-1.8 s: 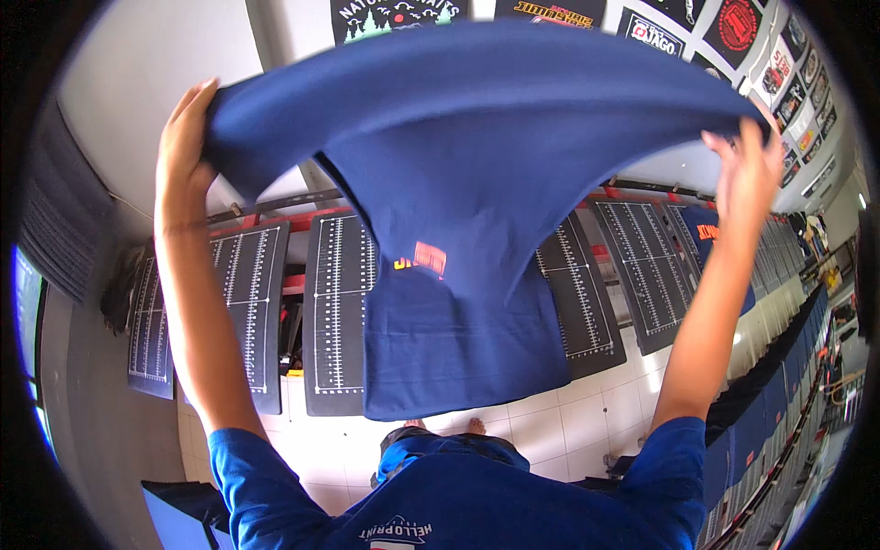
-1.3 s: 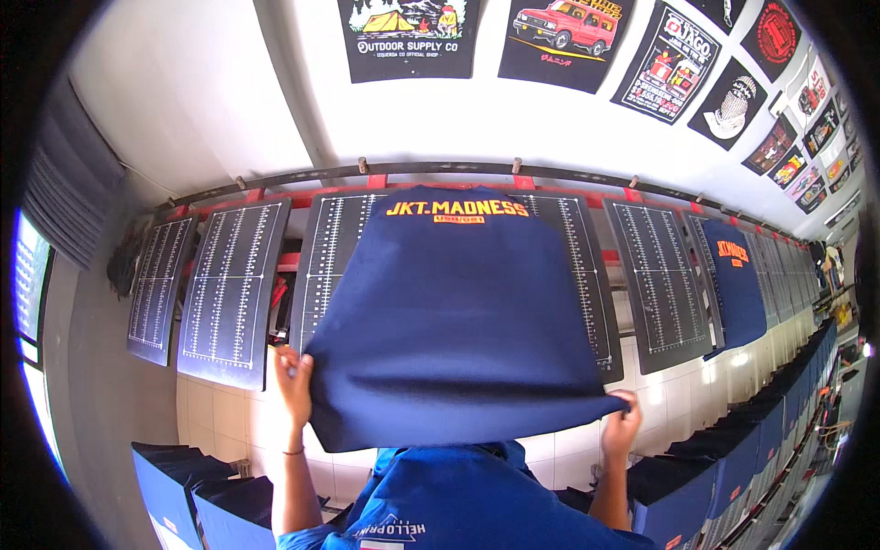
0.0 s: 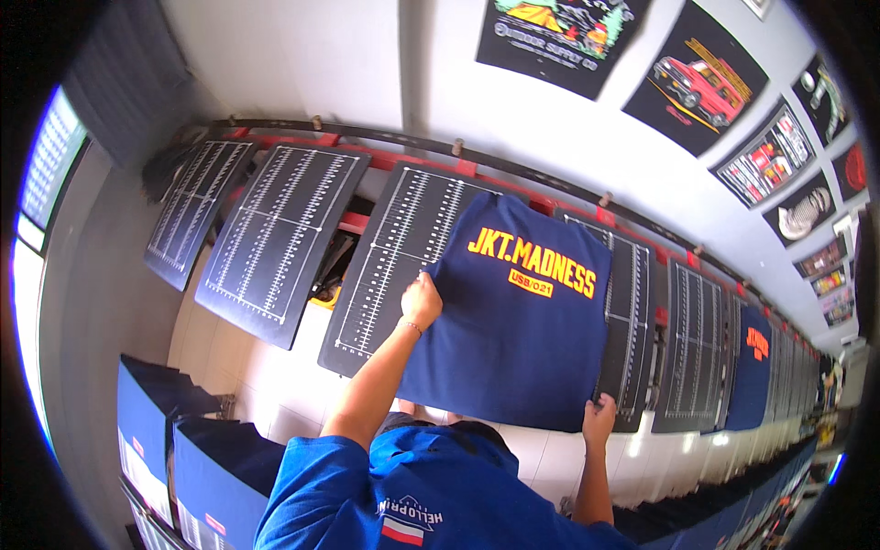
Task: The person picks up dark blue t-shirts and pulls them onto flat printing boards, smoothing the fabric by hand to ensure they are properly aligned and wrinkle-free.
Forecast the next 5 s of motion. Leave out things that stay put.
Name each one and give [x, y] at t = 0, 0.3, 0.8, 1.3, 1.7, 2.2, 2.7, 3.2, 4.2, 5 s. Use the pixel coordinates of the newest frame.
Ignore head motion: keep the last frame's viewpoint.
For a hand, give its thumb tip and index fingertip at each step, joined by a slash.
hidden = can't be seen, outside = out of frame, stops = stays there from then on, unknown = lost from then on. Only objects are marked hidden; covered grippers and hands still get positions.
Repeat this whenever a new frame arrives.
navy printed t-shirt: [509, 313] [486, 318] stops
navy printed t-shirt: [227, 481] [227, 481] [227, 481] [225, 501] [196, 512] [131, 464] [152, 526] outside [258, 545] [258, 545]
navy printed t-shirt: [151, 410] [151, 410] [151, 410] [151, 410] [151, 410] [151, 410] [151, 410] [151, 410] [152, 420] [68, 363]
left hand: [430, 290]/[423, 283] [401, 277]/[392, 264] [299, 479]/[300, 481] [282, 478]/[289, 492] [234, 495]/[238, 492] [153, 423]/[151, 411] outside unknown
right hand: [590, 402]/[604, 393] [582, 356]/[591, 342] [319, 317]/[316, 303] [245, 468]/[247, 463] [240, 486]/[246, 486] [90, 467]/[111, 491] unknown

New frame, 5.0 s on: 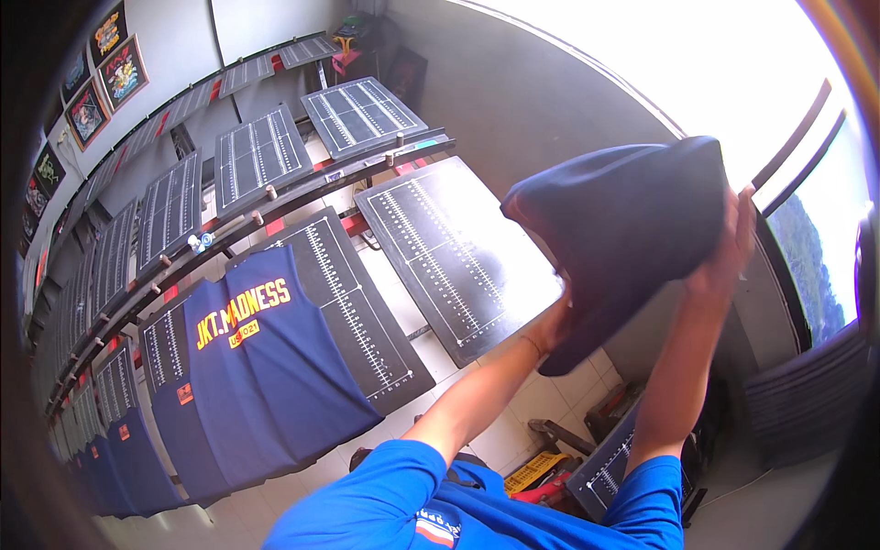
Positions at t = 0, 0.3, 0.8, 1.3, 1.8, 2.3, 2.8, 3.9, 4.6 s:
navy printed t-shirt: [626, 227] [527, 380] [212, 340] [157, 355] [268, 378] [261, 373] [241, 390] hidden outside
left hand: [592, 302]/[613, 313] [377, 368]/[401, 361] [99, 296]/[108, 298] [87, 387]/[84, 386] [232, 466]/[233, 472] [237, 467]/[225, 467] [199, 459]/[208, 456] unknown
right hand: [720, 195]/[701, 179] [704, 370]/[693, 344] [316, 190]/[304, 194] [286, 251]/[292, 245] [379, 380]/[379, 380] [378, 399]/[396, 391] [366, 368]/[366, 361] unknown

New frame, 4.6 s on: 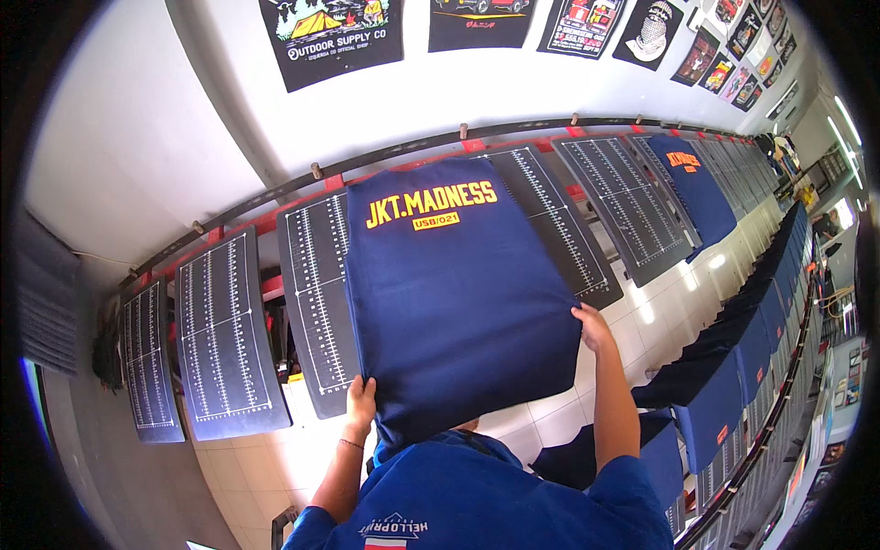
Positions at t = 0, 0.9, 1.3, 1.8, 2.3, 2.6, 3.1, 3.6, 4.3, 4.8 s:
navy printed t-shirt: [461, 296] [474, 289] [499, 299] hidden hidden hidden hidden hidden hidden hidden
left hand: [373, 378]/[371, 378] [425, 403]/[423, 400] [527, 481]/[546, 479] outside outside outside unknown
right hand: [575, 308]/[570, 304] [549, 410]/[551, 411] [445, 516]/[439, 512] [534, 546]/[528, 542] unknown

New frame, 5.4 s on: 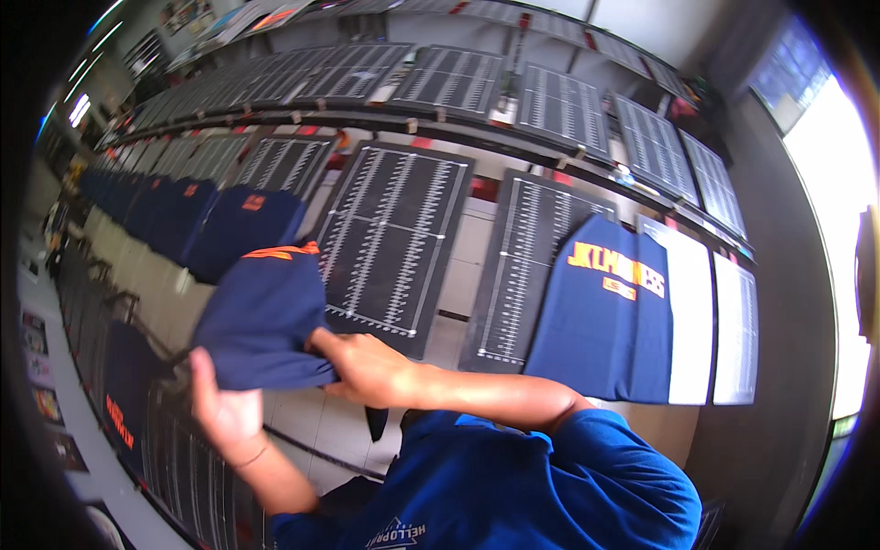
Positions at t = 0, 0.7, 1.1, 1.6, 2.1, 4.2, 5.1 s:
navy printed t-shirt: [268, 316] [678, 226] [750, 222] [661, 348] [622, 336] hidden outside
left hand: [181, 361]/[197, 333] [576, 33]/[576, 35] [709, 113]/[705, 110] [529, 391]/[522, 385] [499, 408]/[493, 410] unknown
right hand: [334, 382]/[322, 348] [819, 241]/[817, 227] [838, 326]/[839, 316] [717, 420]/[705, 419] [662, 430]/[654, 438] unknown

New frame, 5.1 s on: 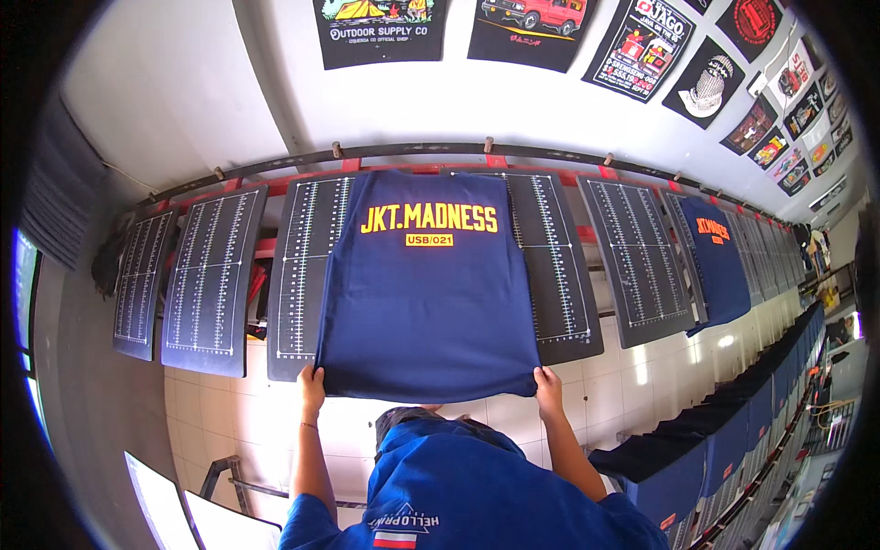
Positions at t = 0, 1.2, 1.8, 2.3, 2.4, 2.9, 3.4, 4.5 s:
navy printed t-shirt: [429, 289] [680, 353] [772, 285] [761, 262] [743, 270] [702, 272] [697, 273] [709, 282]
left hand: [319, 368]/[315, 373] [596, 222]/[576, 189] [765, 221]/[761, 218] [769, 239]/[761, 228] [750, 269]/[742, 259] [705, 317]/[703, 314] [705, 305]/[702, 302] [724, 233]/[722, 229]
right hand: [534, 370]/[531, 371] [778, 386]/[782, 363] [822, 295]/[819, 292] [808, 270]/[802, 271] [791, 283]/[785, 284] [753, 309]/[748, 307] [737, 331]/[736, 329] [710, 399]/[704, 403]

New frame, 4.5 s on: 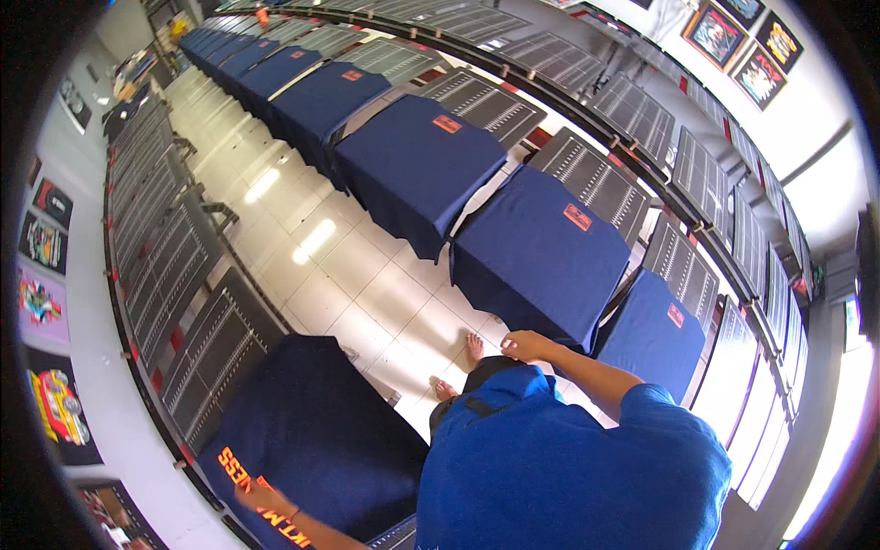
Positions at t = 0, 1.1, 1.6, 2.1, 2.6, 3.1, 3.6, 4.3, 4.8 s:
navy printed t-shirt: [540, 261] [540, 261] [540, 261] [540, 261] [540, 261] [535, 254] [542, 247] [540, 232] [540, 232]
navy printed t-shirt: [419, 168] [417, 161] [415, 150] [420, 154] [422, 149] [422, 149] [422, 149] [411, 177] [426, 128]
left hand: [247, 486]/[243, 485] [365, 128]/[360, 131] [371, 118]/[364, 126] [369, 119]/[368, 126] [384, 111]/[385, 113] [489, 196]/[488, 202] [473, 197]/[468, 202] [326, 156]/[329, 166] [387, 134]/[402, 150]
right hand: [501, 351]/[502, 346] [479, 198]/[483, 204] [495, 199]/[495, 201] [498, 195]/[493, 195] [567, 241]/[569, 245] [612, 297]/[604, 302] [615, 299]/[611, 299] [384, 199]/[383, 208] [403, 110]/[399, 109]

